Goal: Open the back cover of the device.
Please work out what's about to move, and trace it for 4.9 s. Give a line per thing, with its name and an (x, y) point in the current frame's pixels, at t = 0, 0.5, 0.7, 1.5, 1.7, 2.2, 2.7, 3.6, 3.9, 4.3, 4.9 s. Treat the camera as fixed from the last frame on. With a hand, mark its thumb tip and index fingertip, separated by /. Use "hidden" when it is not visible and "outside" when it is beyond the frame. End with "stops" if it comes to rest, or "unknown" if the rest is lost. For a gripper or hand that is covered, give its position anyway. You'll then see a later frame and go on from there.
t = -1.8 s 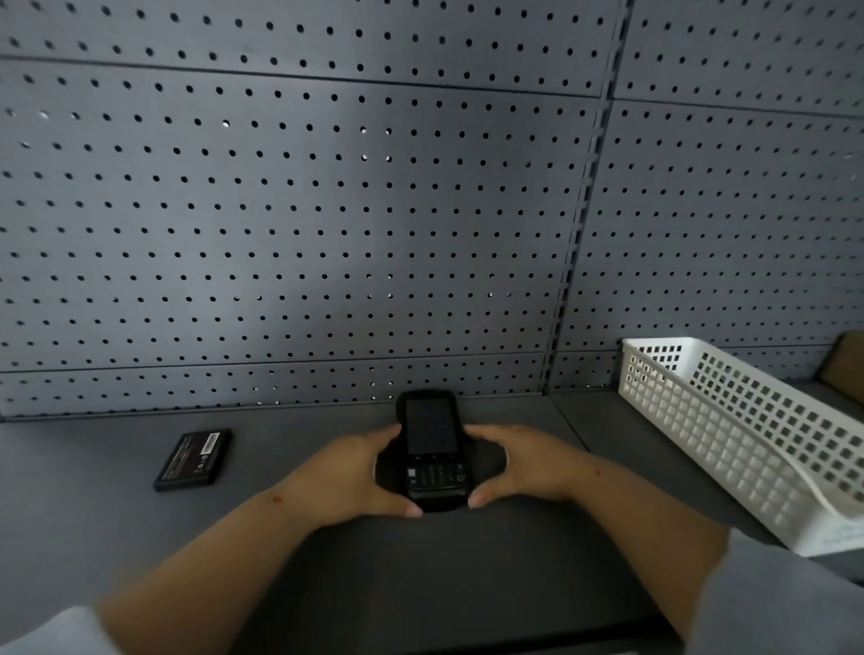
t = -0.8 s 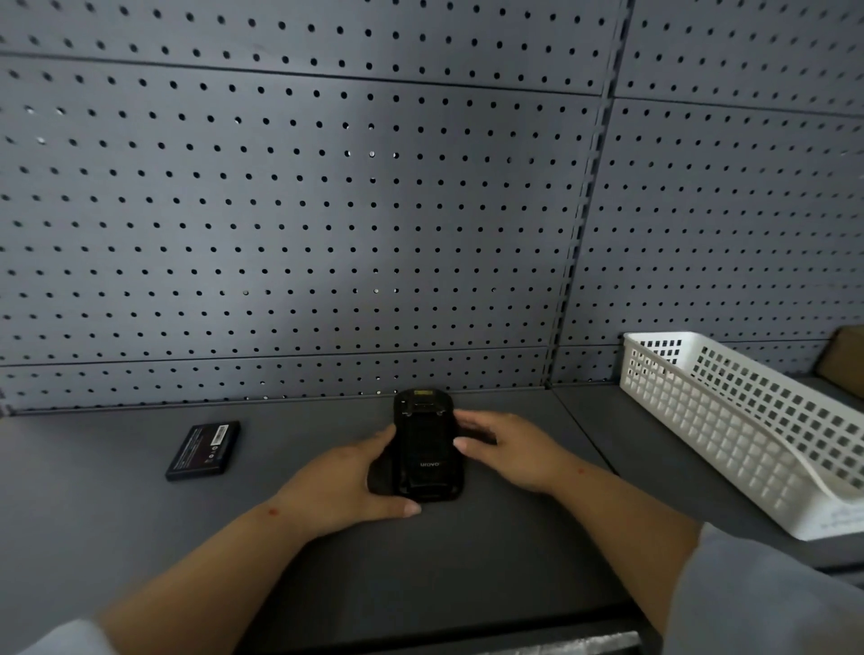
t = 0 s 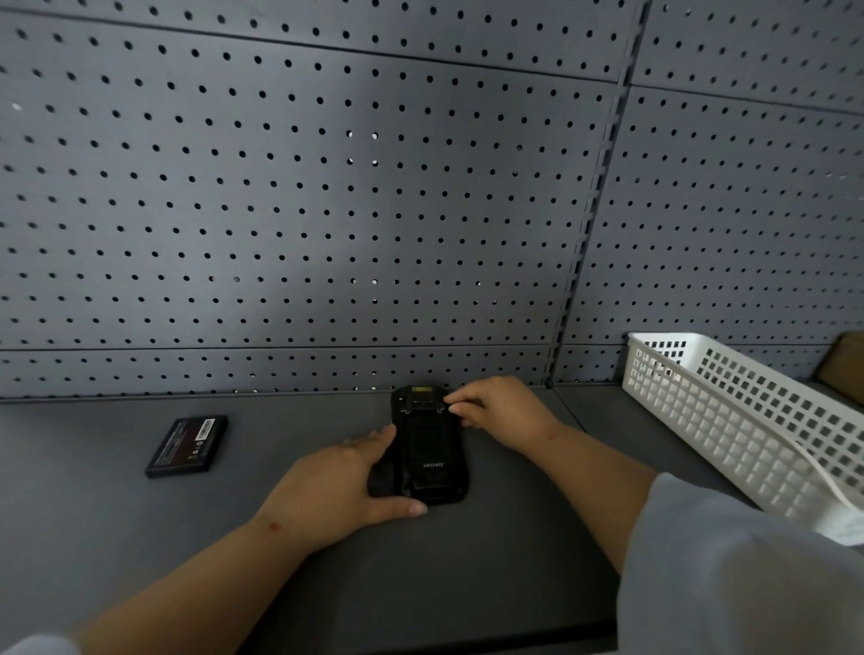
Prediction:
black back cover: (431, 446) (431, 446) (431, 446) (431, 446) (431, 446) (431, 446) (431, 446) (431, 446) (432, 443) (432, 446) (445, 421)
left hand: (420, 516)/(401, 409) (429, 512)/(404, 410) (419, 513)/(402, 410) (430, 510)/(403, 410) (423, 491)/(406, 416) (396, 405)/(407, 385) (400, 400)/(393, 396) (411, 402)/(412, 381) (436, 496)/(396, 401) (436, 505)/(394, 402) (438, 517)/(399, 405)
right hand: (451, 405)/(443, 392) (450, 398)/(455, 404) (453, 398)/(454, 404) (445, 392)/(443, 399) (429, 400)/(435, 392) (427, 468)/(443, 391) (429, 470)/(443, 391) (424, 471)/(434, 386) (421, 473)/(419, 396) (420, 414)/(420, 401) (445, 376)/(437, 371)

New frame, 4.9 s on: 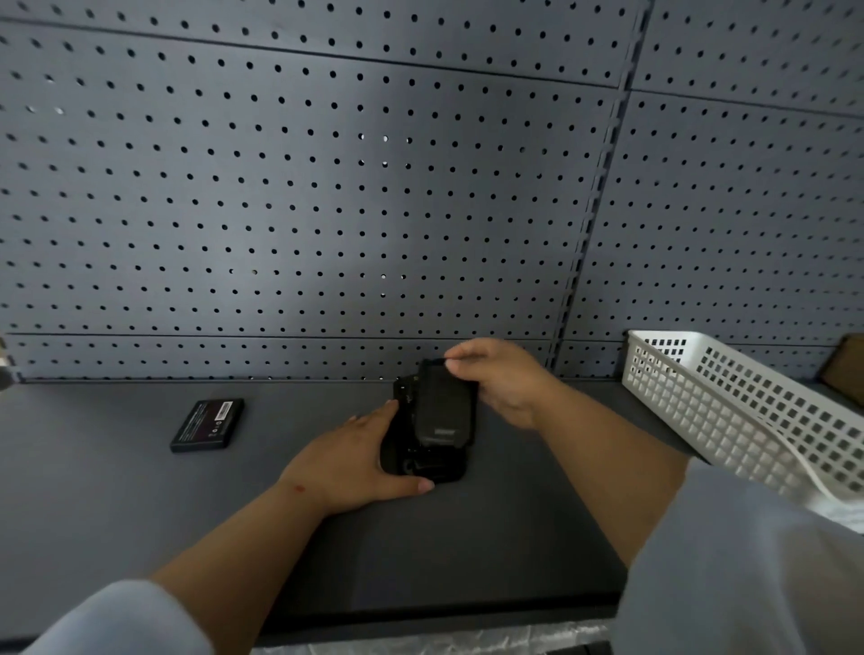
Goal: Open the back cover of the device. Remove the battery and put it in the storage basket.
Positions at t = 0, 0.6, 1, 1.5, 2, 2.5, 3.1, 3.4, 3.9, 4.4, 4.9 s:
black back cover: (444, 405) (523, 448) stops
black labeled battery: hidden (430, 427) (430, 427) (429, 426) (427, 424) (430, 427) (439, 414) (488, 391) (679, 363) (801, 385) (782, 425)
left hand: (435, 494)/(403, 392) (433, 488)/(400, 393) (439, 498)/(402, 393) (437, 491)/(402, 394) (433, 484)/(402, 392) (434, 484)/(404, 391) (431, 487)/(403, 390) (432, 459)/(417, 381) (594, 426)/(553, 355) (734, 424)/(654, 356) (720, 419)/(641, 361)
right hand: (446, 366)/(439, 361) (506, 414)/(508, 401) (446, 434)/(455, 390) (443, 441)/(444, 414) (434, 442)/(449, 465) (430, 407)/(442, 389) (423, 417)/(450, 400) (472, 408)/(504, 374) (667, 382)/(692, 351) (789, 390)/(809, 371) (761, 424)/(784, 433)

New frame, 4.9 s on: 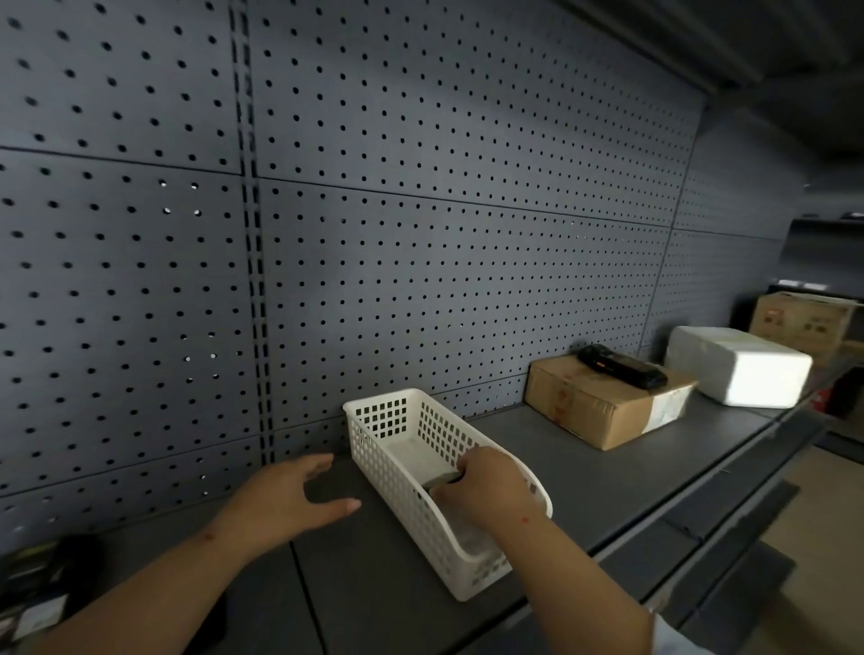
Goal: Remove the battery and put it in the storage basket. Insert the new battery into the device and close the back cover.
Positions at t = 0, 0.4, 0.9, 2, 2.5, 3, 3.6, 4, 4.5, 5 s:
black labeled battery: outside outside outside outside outside (1, 619) (5, 635) outside stops
left hand: (362, 513)/(340, 442) (346, 515)/(328, 443) (214, 551)/(188, 479) outside outside outside outside outside outside outside
right hand: (439, 483)/(457, 486) (430, 503)/(458, 504) (333, 444)/(372, 393) outside/(87, 551) outside/(96, 545) outside outside/(18, 584) outside outside/(7, 618) outside

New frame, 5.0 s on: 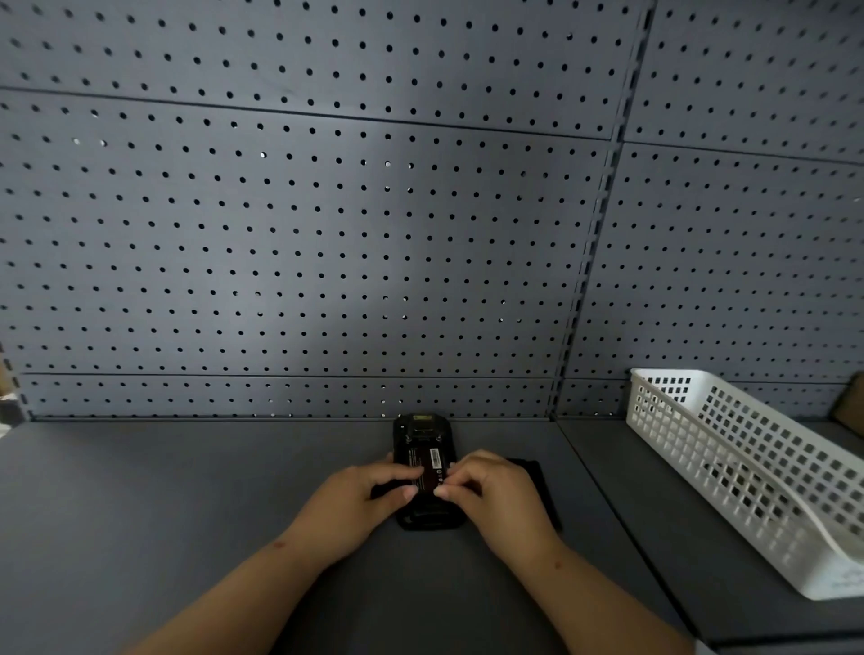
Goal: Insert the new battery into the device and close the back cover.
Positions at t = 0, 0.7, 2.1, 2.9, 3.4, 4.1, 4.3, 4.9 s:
black back cover: (537, 492) (525, 496) (430, 462) (432, 472) (431, 477) stops
left hand: (413, 488)/(427, 466) (431, 499)/(425, 445) (433, 526)/(409, 421) (434, 532)/(406, 422) (434, 533)/(419, 437) (435, 526)/(421, 435) (436, 529)/(420, 437) (420, 533)/(415, 426)
right hand: (436, 482)/(442, 482) (515, 514)/(513, 444) (430, 439)/(431, 420) (426, 449)/(424, 432) (428, 453)/(436, 420) (428, 454)/(443, 427) (426, 455)/(443, 429) (443, 525)/(450, 429)

